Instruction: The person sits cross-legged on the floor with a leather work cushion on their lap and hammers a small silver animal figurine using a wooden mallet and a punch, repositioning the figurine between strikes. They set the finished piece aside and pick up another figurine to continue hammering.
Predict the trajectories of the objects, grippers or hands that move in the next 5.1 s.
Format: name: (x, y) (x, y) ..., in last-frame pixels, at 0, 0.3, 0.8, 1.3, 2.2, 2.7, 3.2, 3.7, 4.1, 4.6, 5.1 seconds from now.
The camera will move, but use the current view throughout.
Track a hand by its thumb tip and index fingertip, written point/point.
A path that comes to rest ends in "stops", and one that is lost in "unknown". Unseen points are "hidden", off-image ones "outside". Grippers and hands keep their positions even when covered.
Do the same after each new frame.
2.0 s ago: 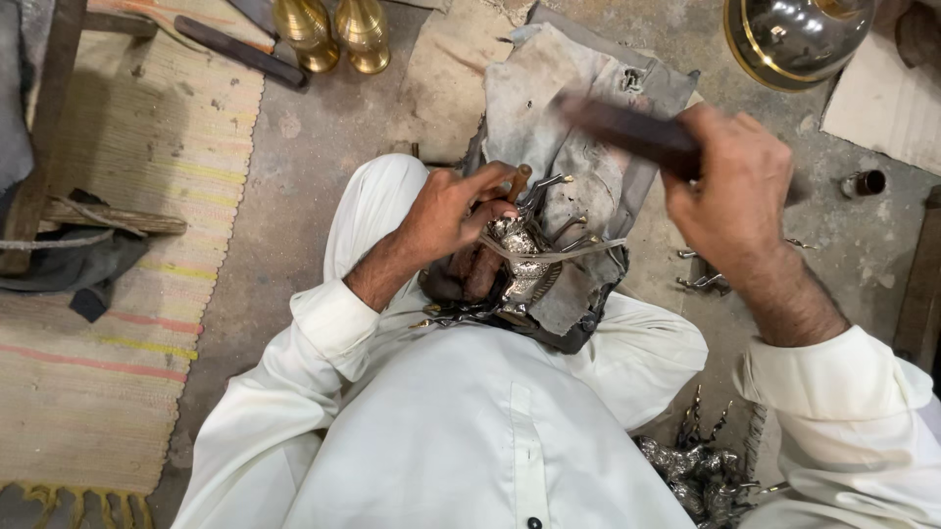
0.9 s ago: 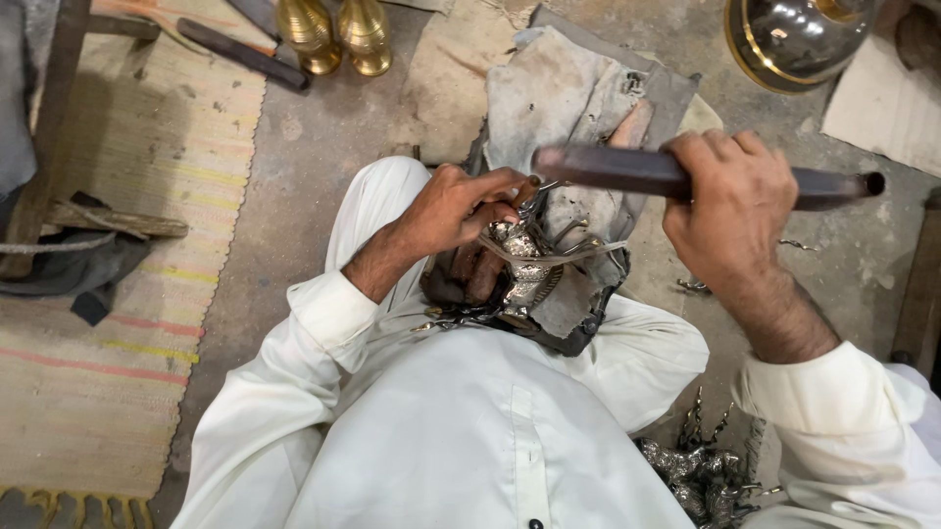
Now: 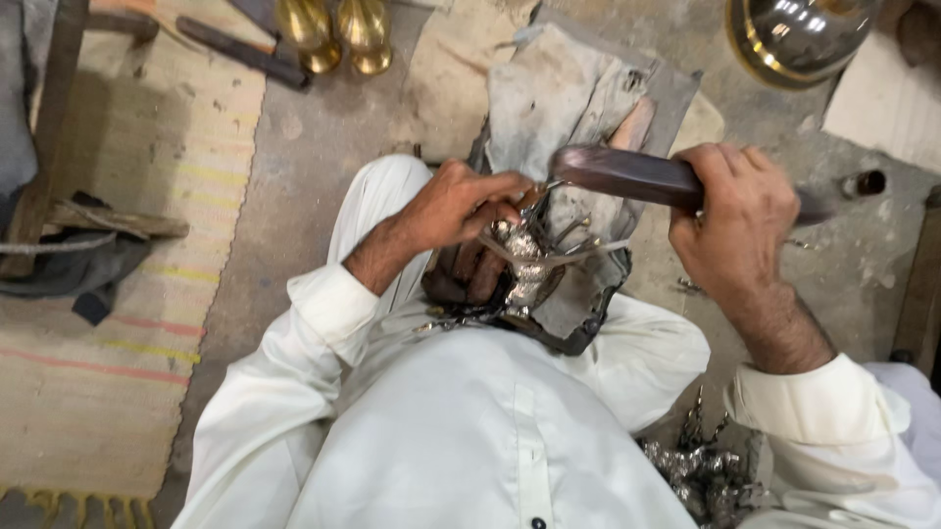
dark wooden mallet stick: (688, 185) (686, 172) (644, 186) (715, 147) (671, 116) (701, 165) (639, 212) (647, 180) (688, 111) (701, 120) (701, 125)
small brown punch: (528, 198) (528, 201) (511, 170) (515, 170) (519, 177) (490, 167) (504, 170) (496, 185) stops
left hand: (505, 207)/(529, 192) (509, 215)/(528, 190) (513, 196)/(512, 163) (512, 199)/(515, 160) (516, 199)/(523, 155) (504, 186)/(500, 160) (518, 203)/(512, 165) (516, 205)/(491, 179) stops
right hand: (682, 189)/(684, 171) (679, 189)/(689, 166) (636, 217)/(651, 192) (678, 148)/(659, 124) (672, 143)/(673, 110) (677, 184)/(662, 151) (614, 245)/(620, 217) (635, 197)/(636, 165) (639, 115)/(617, 83) (651, 131)/(641, 104) (656, 121)/(636, 104)

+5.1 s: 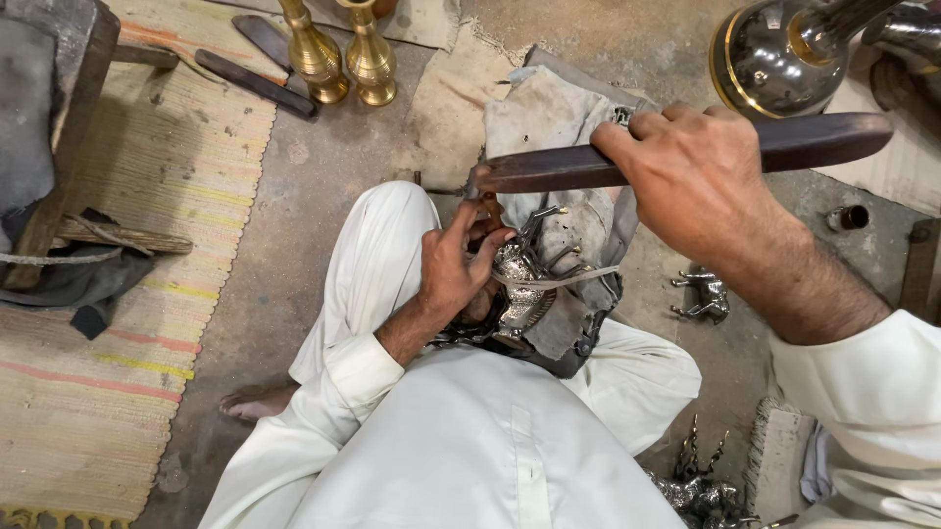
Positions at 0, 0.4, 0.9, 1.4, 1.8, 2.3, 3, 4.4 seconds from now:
dark wooden mallet stick: (684, 157) (628, 129) (663, 221) (601, 370) (598, 366) (661, 298) (652, 216) (678, 204)
small brown punch: (491, 209) (491, 213) (433, 196) (437, 196) (440, 201) (509, 209) (524, 214) (529, 214)
left hand: (507, 234)/(488, 204) (505, 230)/(488, 205) (454, 215)/(442, 193) (460, 218)/(449, 195) (458, 221)/(449, 191) (509, 235)/(518, 193) (519, 235)/(524, 203) (521, 236)/(529, 200)
right hand: (641, 153)/(622, 137) (632, 146)/(623, 98) (634, 253)/(650, 242) (585, 329)/(581, 321) (577, 328)/(576, 318) (639, 301)/(629, 283) (646, 215)/(652, 199) (672, 214)/(684, 193)

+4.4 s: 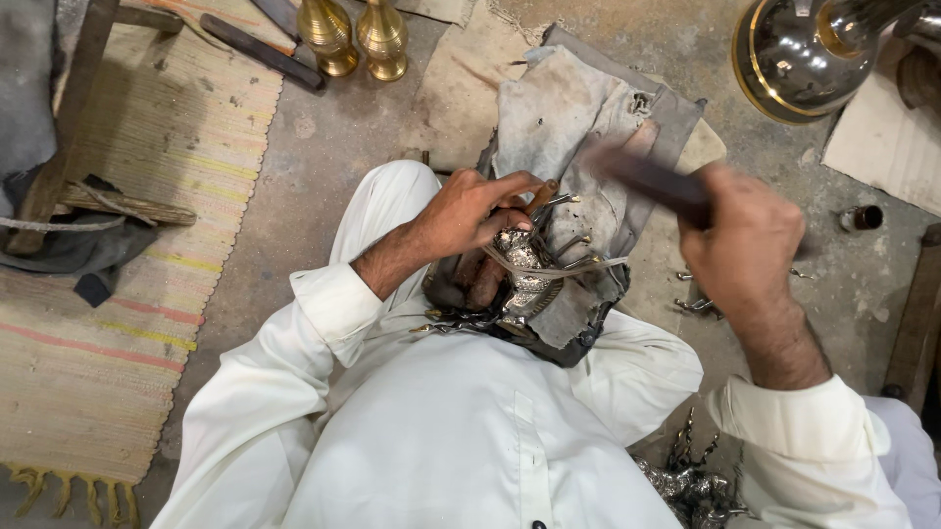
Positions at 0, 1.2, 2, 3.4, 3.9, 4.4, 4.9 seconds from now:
dark wooden mallet stick: (691, 198) (689, 207) (711, 209) (675, 176) (713, 180) (730, 190) (692, 203)
small brown punch: (538, 201) (526, 218) (528, 216) (522, 204) (521, 204) (517, 205) (515, 220)
left hand: (528, 223)/(539, 187) (527, 234)/(525, 198) (513, 235)/(529, 197) (529, 225)/(519, 189) (528, 225)/(515, 192) (524, 223)/(516, 194) (521, 237)/(513, 202)
right hand: (684, 208)/(698, 187) (678, 210)/(674, 189) (691, 212)/(687, 190) (678, 186)/(669, 168) (688, 175)/(686, 159) (697, 199)/(693, 173) (681, 203)/(675, 187)

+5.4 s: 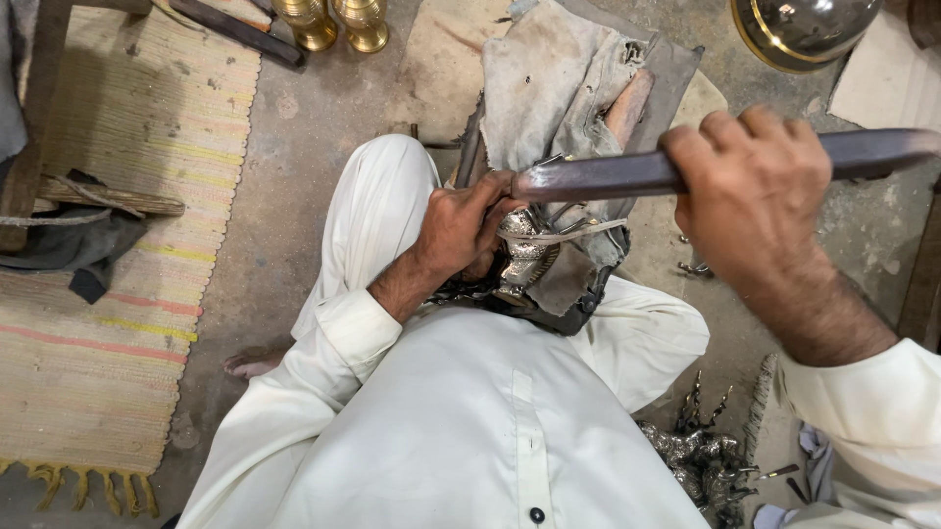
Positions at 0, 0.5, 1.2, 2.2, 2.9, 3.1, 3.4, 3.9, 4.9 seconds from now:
dark wooden mallet stick: (728, 166) (728, 168) (727, 190) (665, 216) (693, 206) (694, 205) (695, 189) (741, 184) (620, 201)
small brown punch: (509, 193) hidden hidden (545, 185) (547, 185) (549, 184) (555, 183) (555, 187) (445, 252)
silver horned animal figurine: (528, 251) (528, 251) (528, 251) (528, 251) (528, 251) (528, 251) (528, 251) (528, 251) (524, 230)
left hand: (517, 202)/(508, 173) (521, 204)/(513, 175) (501, 214)/(518, 186) (538, 209)/(548, 170) (531, 204)/(549, 169) (537, 203)/(547, 172) (541, 204)/(554, 169) (538, 205)/(557, 172) (460, 268)/(453, 246)
right hand: (686, 164)/(677, 140) (698, 174)/(694, 151) (693, 173)/(694, 169) (654, 219)/(667, 204) (694, 209)/(693, 191) (689, 207)/(691, 191) (683, 208)/(695, 193) (687, 211)/(710, 192) (580, 209)/(589, 215)

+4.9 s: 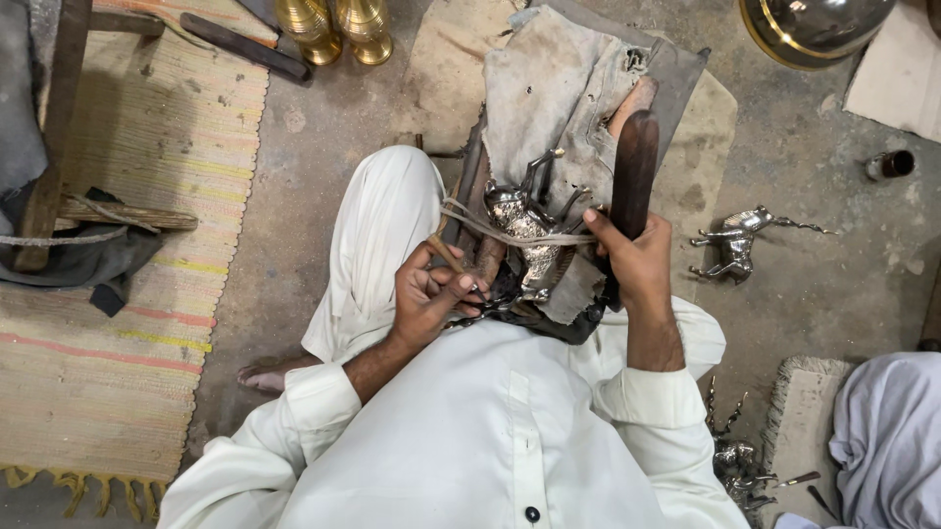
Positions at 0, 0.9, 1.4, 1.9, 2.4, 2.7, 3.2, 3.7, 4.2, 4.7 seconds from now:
dark wooden mallet stick: (628, 206) (635, 203) (645, 215) (688, 195) (673, 198) (718, 166) (713, 179) (705, 158) (720, 183) (699, 181)
small brown punch: (451, 260) (463, 146) (553, 159) (552, 162) (561, 177) (548, 178) (544, 180) (552, 178) (557, 179) (546, 167)
left hand: (467, 276)/(459, 254) (478, 172)/(471, 145) (548, 188)/(550, 146) (553, 188)/(558, 150) (548, 199)/(558, 160) (546, 197)/(545, 162) (546, 196)/(544, 159) (546, 197)/(548, 162) (546, 199)/(551, 162) (549, 190)/(551, 154)
right hand: (587, 214)/(596, 220) (596, 207)/(602, 208) (612, 233)/(623, 213) (676, 205)/(686, 179) (660, 207)/(680, 192) (680, 178)/(707, 170) (697, 181)/(697, 155) (702, 183)/(705, 161) (708, 183)/(716, 158) (687, 202)/(706, 182)

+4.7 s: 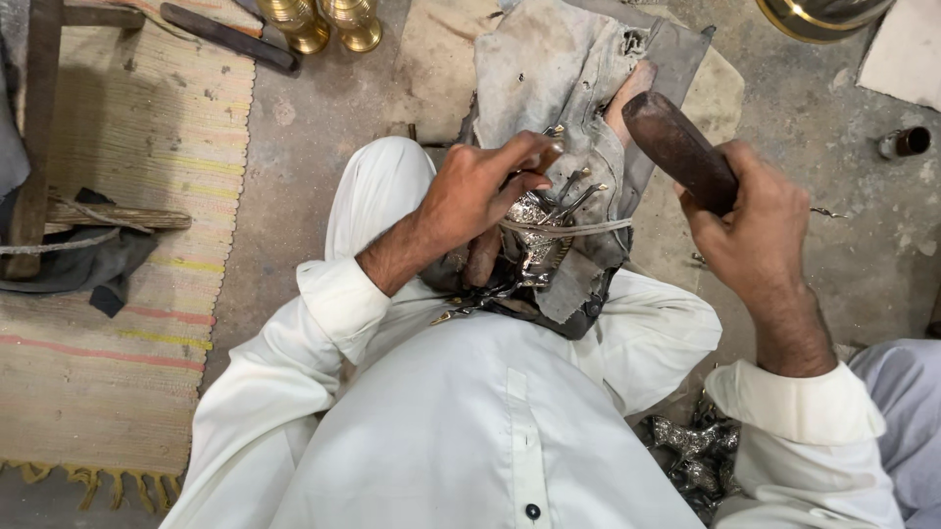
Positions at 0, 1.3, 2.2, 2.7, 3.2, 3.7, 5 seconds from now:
dark wooden mallet stick: (701, 169) (690, 206) (673, 185) (720, 166) (722, 173) (716, 159) (737, 176)
small brown punch: (541, 159) (571, 171) (528, 182) (527, 178) (525, 184) (530, 177) (529, 186)
left hand: (545, 182)/(546, 144) (553, 190)/(576, 154) (515, 196)/(525, 164) (522, 193)/(526, 159) (512, 198)/(523, 167) (521, 193)/(525, 160) (511, 202)/(529, 168)
right hand: (689, 190)/(708, 169) (686, 219)/(700, 188) (671, 192)/(680, 174) (700, 176)/(688, 146) (709, 174)/(701, 153) (710, 166)/(699, 145) (712, 170)/(702, 152)

